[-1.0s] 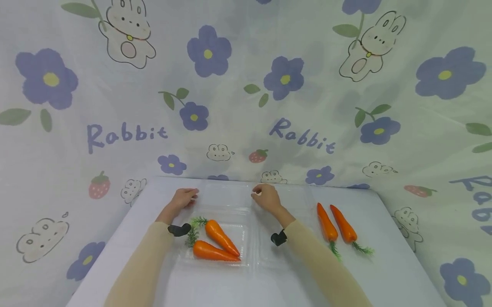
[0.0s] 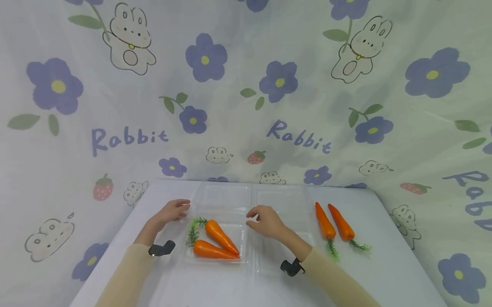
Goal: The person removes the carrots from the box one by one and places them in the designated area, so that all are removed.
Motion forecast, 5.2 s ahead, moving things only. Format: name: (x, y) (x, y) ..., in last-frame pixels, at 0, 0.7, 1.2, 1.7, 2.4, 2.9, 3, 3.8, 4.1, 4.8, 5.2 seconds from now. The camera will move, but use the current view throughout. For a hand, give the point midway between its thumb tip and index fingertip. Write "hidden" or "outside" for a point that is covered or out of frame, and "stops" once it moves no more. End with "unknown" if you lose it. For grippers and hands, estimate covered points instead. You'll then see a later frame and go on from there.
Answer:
orange toy carrot with green leaves: (220, 236) (220, 236) (220, 236) (220, 236) (222, 236) (223, 234) (223, 234) (223, 227) (219, 221) (195, 199) (179, 198)
left hand: (180, 206) (175, 220) (188, 227) (204, 222) (211, 225) (209, 233) (209, 235) (207, 229) (204, 223) (183, 206) (170, 207)
right hand: (239, 223) (248, 258) (242, 240) (237, 234) stops

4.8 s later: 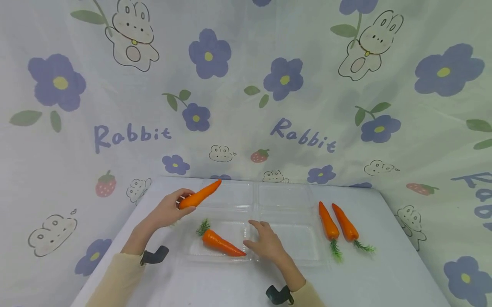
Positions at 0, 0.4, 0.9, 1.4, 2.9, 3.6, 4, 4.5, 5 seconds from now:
orange toy carrot with green leaves: (198, 197) (182, 196) (178, 205) (180, 211) (185, 216) stops
left hand: (186, 204) (173, 205) (168, 212) (171, 218) (172, 219) (169, 220) stops

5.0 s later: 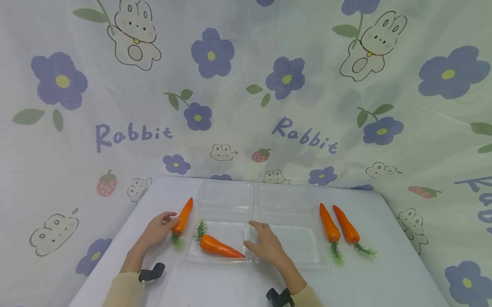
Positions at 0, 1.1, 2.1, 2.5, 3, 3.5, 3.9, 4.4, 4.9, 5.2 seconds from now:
orange toy carrot with green leaves: (219, 248) (219, 248) (222, 248) (226, 247) (225, 245) (222, 235) (217, 222) (199, 209) (181, 208) (171, 205)
left hand: (168, 219) (202, 227) (217, 244) (216, 248) (215, 250) (211, 239) (209, 225) (192, 211) (174, 210) (162, 208)

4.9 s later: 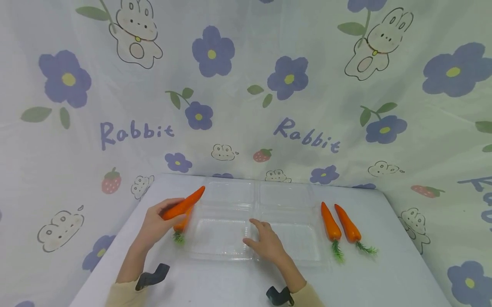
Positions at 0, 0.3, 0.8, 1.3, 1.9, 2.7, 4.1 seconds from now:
orange toy carrot with green leaves: (182, 206) (173, 203) (165, 204) (167, 206) (168, 206) (170, 209) hidden
left hand: (175, 208) (164, 206) (155, 206) (157, 207) (158, 208) (161, 210) unknown

